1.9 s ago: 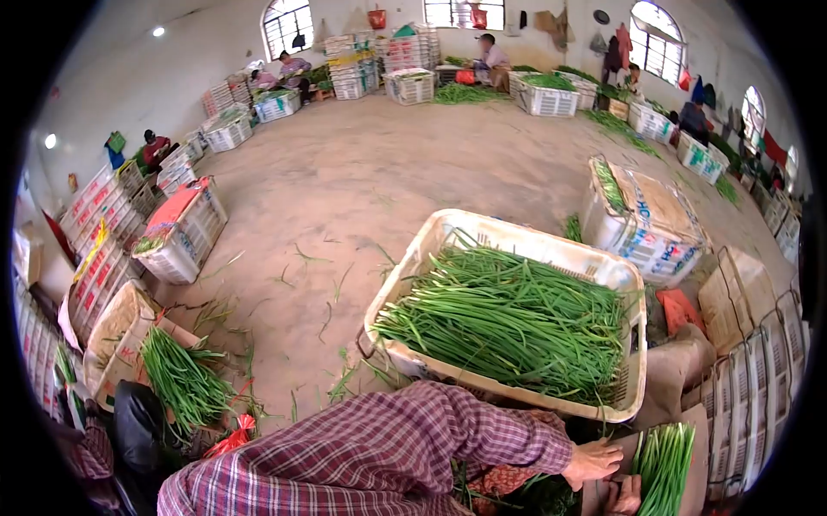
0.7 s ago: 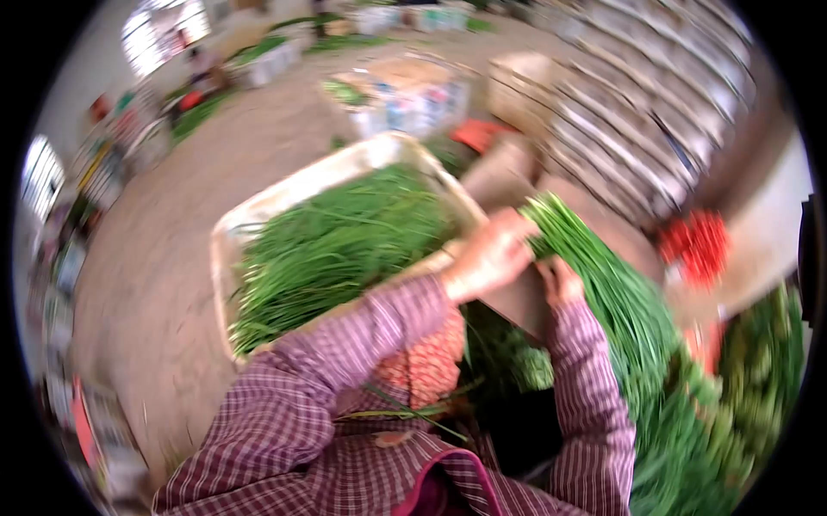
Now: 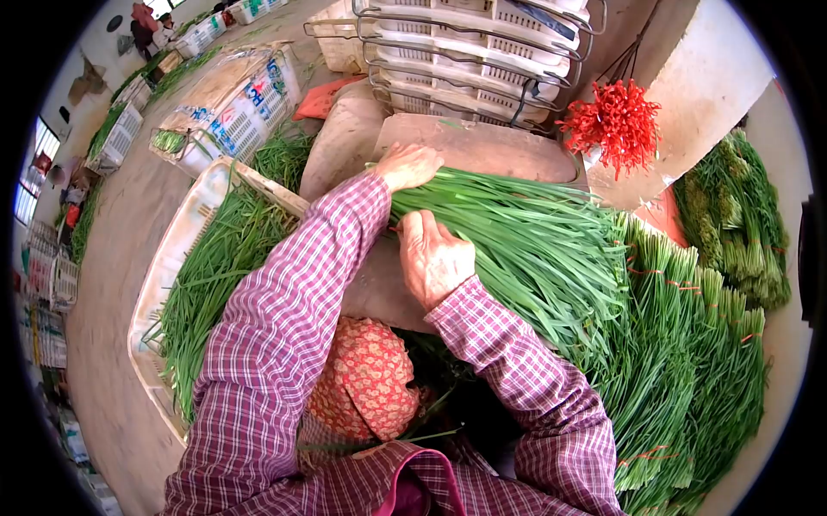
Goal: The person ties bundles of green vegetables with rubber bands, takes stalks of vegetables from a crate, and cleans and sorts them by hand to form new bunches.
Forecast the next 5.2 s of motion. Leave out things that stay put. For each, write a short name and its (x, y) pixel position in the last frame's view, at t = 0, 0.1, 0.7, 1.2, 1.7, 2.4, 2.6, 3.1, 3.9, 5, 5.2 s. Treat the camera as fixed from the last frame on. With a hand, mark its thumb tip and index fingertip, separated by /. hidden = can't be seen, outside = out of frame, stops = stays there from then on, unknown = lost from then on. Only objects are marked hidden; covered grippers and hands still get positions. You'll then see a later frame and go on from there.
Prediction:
bundle of trimmed green chives: (504, 232) (506, 238) (510, 237) (513, 241) (510, 239) (502, 268) (515, 313) (500, 312) (493, 313) stops
red plastic tie: hidden hidden (433, 244) (423, 249) (427, 251) (432, 266) (448, 266) (437, 280) (442, 293) (436, 298) (436, 297)
left hand: (440, 163)/(431, 163) (436, 167)/(426, 170) (433, 164)/(423, 158) (453, 176)/(435, 173) (444, 179)/(442, 169) (461, 209)/(451, 206) (448, 256)/(437, 258) (431, 279)/(432, 275) (430, 293)/(437, 284) (428, 329)/(437, 294) (426, 329)/(437, 296)
right hand: (407, 236)/(412, 231) (421, 214)/(426, 212) (452, 220)/(459, 206) (446, 233)/(454, 215) (447, 235)/(453, 221) (434, 265)/(441, 255) (432, 308)/(440, 301) (437, 293)/(449, 288) (443, 302)/(452, 293) (440, 308)/(450, 301) (439, 310)/(448, 304)

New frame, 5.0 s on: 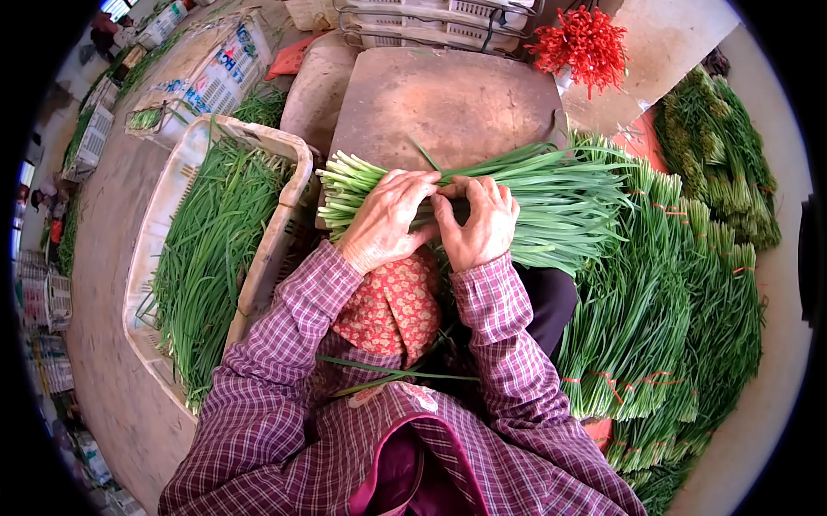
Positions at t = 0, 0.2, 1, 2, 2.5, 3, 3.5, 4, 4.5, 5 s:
bundle of trimmed green chives: (488, 200) (488, 200) (478, 179) (385, 212) (347, 227) (446, 217) (422, 319) outside (430, 38) (555, 134)
red plastic tie: (437, 188) (436, 188) hidden hidden hidden hidden (462, 273) (450, 118) (460, 157) (471, 148)
left hand: (431, 226)/(438, 183) (429, 225)/(437, 185) (430, 202)/(428, 171) unknown
right hand: (441, 196)/(451, 189) (441, 199)/(449, 193) (424, 184)/(431, 173) unknown

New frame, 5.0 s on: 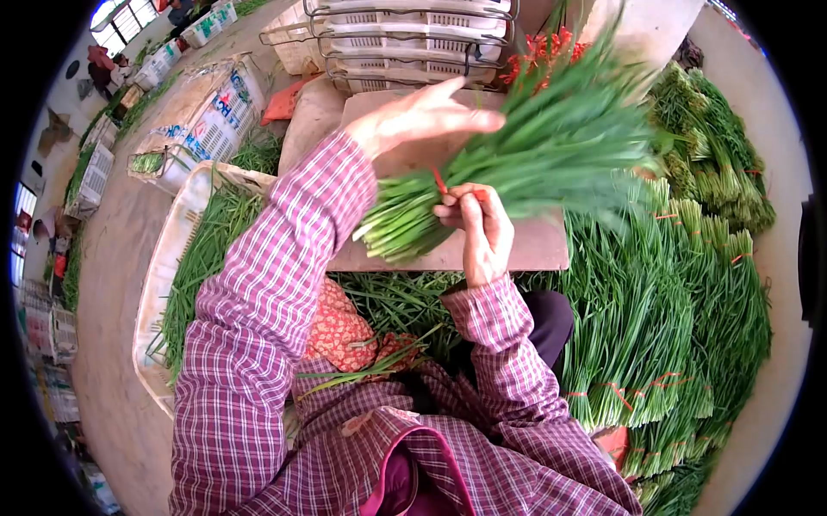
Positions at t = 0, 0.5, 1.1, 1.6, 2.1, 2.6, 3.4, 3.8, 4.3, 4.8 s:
bundle of trimmed green chives: (517, 161) (502, 196) (496, 193) (499, 199) (509, 205) (512, 207) (388, 148) (342, 183) (335, 224) (334, 201)
red plastic tie: (442, 184) (450, 194) (443, 189) (440, 189) (449, 225) (441, 222) (255, 207) (208, 243) (200, 259) (191, 272)
left hand: (491, 139)/(457, 90) (415, 240)/(423, 166) (431, 225)/(430, 180) (442, 222)/(429, 190) (440, 228)/(446, 179) (439, 229)/(447, 181) (265, 193)/(250, 138) (222, 216)/(186, 171) (211, 227)/(183, 188) (200, 229)/(164, 195)
right hand: (470, 193)/(457, 191) (449, 154)/(441, 159) (446, 140)/(437, 145) (437, 183)/(431, 183) (434, 269)/(435, 265) (557, 221)/(563, 212) (603, 283)/(597, 272) (474, 261)/(525, 216) (545, 258)/(509, 276) (582, 312)/(581, 299)

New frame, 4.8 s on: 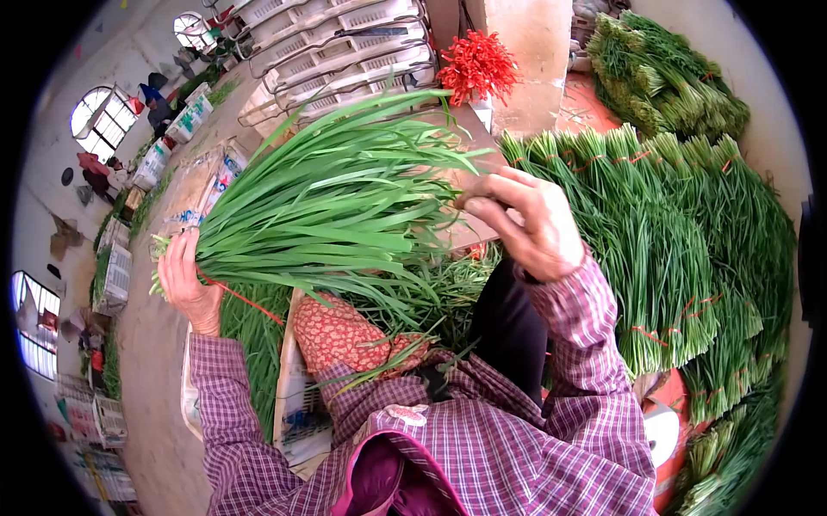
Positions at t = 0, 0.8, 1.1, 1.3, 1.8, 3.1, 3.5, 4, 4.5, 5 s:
bundle of trimmed green chives: (310, 217) (303, 215) (301, 213) (299, 211) (302, 219) (288, 216) (315, 219) (486, 244) (600, 210) (570, 211)
red plastic tie: (217, 284) (213, 289) (213, 290) (212, 290) (212, 295) (275, 313) (289, 324) (448, 298) (604, 157) (544, 155)
left hand: (221, 255)/(193, 229) (218, 260)/(186, 237) (215, 260)/(184, 237) (215, 261)/(185, 238) (212, 264)/(184, 244) (267, 312)/(300, 296) (283, 323)/(313, 292) (391, 263)/(427, 272) (344, 196)/(366, 202) (281, 255)/(286, 257)
right hand: (469, 209)/(470, 203) (431, 194)/(435, 185) (413, 202)/(422, 184) (406, 202)/(414, 188) (460, 174)/(460, 185) (399, 254)/(409, 248) (404, 262)/(378, 200) (498, 293)/(462, 260) (600, 173)/(622, 154) (531, 175)/(548, 157)

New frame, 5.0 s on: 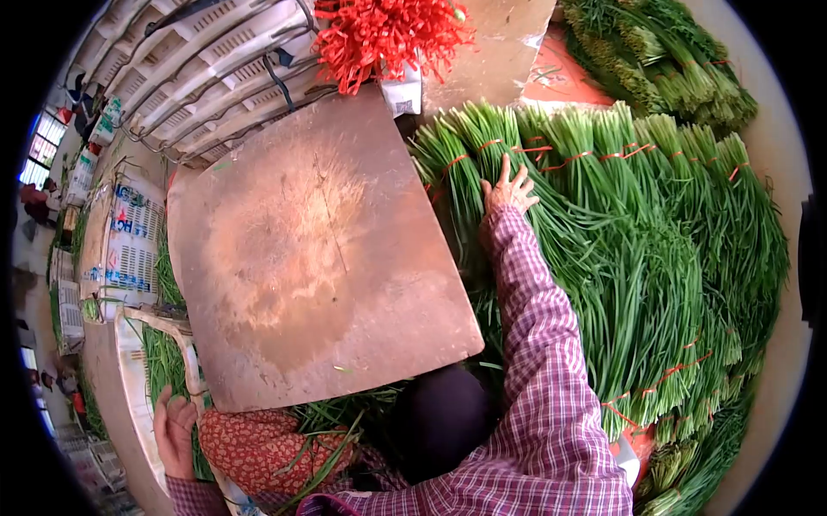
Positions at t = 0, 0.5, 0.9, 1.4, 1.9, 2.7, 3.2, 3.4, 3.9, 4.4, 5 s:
bundle of trimmed green chives: (536, 226) (545, 252) stops
red plastic tie: (504, 147) (532, 152) (532, 152) (532, 152) (532, 152) hidden hidden hidden hidden hidden hidden
red plastic tie: hidden hidden hidden hidden (415, 209) (240, 328) (211, 366) (201, 382) stops
left hand: (158, 404)/(168, 386) (218, 420)/(201, 397) (298, 441)/(299, 432) (367, 410)/(361, 387) (358, 417)/(353, 397) (315, 484)/(308, 460) outside stops
right hand: (482, 180)/(509, 153) (455, 299)/(455, 292) (432, 301)/(430, 298) (417, 233)/(419, 230) (410, 211)/(413, 214) (199, 285)/(210, 282) (159, 320)/(159, 296) (153, 464)/(145, 456) (221, 497)/(193, 488) (208, 490)/(196, 480) (216, 509)/(190, 494)

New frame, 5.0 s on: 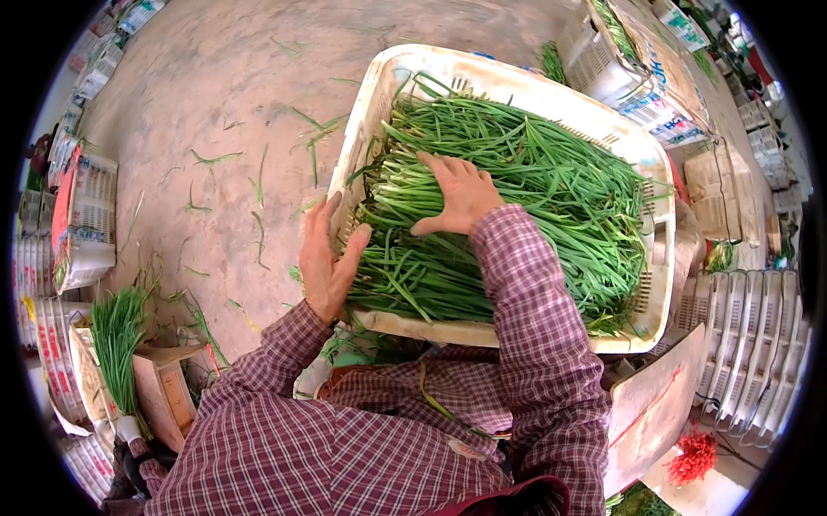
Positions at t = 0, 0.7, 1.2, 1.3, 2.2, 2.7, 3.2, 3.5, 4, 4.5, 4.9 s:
handful of loose green chives: (476, 206) (493, 205) (572, 197) (566, 196) (589, 222) (586, 219) (746, 254) (698, 348) (589, 403) (565, 364) (587, 379)
left hand: (364, 230)/(334, 196) (356, 232)/(330, 195) (510, 234)/(476, 118) (550, 254)/(531, 120) (617, 250)/(613, 169) (565, 212)/(562, 193) (477, 207)/(462, 178) unknown
right hand: (417, 237)/(423, 156) (424, 212)/(439, 155) (600, 200)/(637, 147) (598, 203)/(637, 147) (646, 214)/(678, 175) (662, 218)/(697, 189) unknown

